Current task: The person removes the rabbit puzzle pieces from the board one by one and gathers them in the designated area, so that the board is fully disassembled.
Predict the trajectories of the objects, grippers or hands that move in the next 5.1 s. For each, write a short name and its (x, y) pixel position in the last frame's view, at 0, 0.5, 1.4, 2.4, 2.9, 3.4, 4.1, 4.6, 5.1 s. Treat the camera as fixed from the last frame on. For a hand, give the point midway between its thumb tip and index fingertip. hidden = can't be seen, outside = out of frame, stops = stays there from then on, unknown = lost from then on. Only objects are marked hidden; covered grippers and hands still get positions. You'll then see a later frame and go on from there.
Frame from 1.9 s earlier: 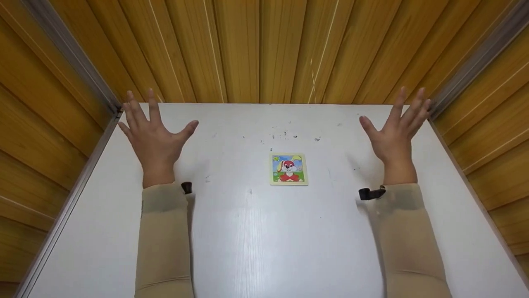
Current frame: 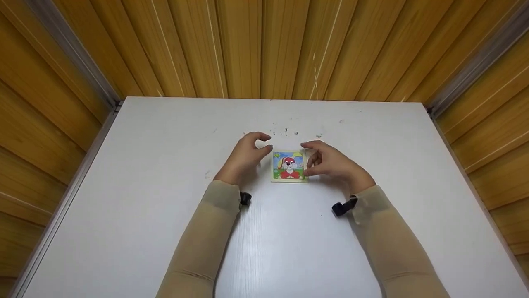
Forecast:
left hand: (276, 145) (282, 159) (283, 162) (283, 163) (284, 162) (282, 159) (280, 157) (282, 155) (278, 153)
right hand: (307, 162) (305, 167) (305, 169) (305, 169) (302, 170) (301, 173) (298, 168) stops

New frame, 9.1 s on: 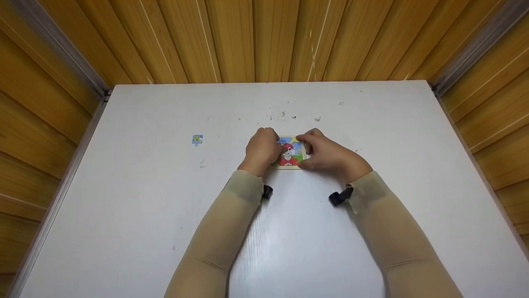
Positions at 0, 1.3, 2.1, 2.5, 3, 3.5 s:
blue and red edge puzzle piece: (285, 142) (287, 145) (287, 145) (287, 145) (285, 140) (268, 129)
left hand: (285, 147) (286, 147) (287, 147) (287, 146) (288, 143) (272, 134)

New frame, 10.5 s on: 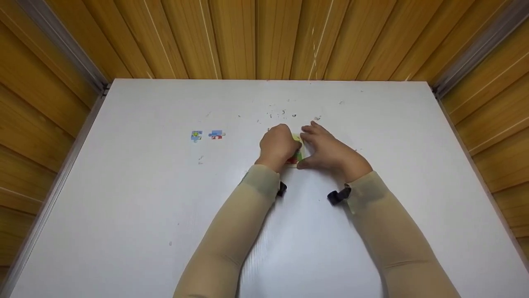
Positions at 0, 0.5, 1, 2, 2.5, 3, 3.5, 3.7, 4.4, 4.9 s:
yellow and blue corner puzzle piece: (296, 138) (296, 136) (294, 132) (234, 126) (231, 129) (235, 132) stops
left hand: (299, 146) (298, 141) (295, 135) (240, 128) (235, 132) (237, 134) (239, 135) (240, 135) (279, 142) (282, 152)

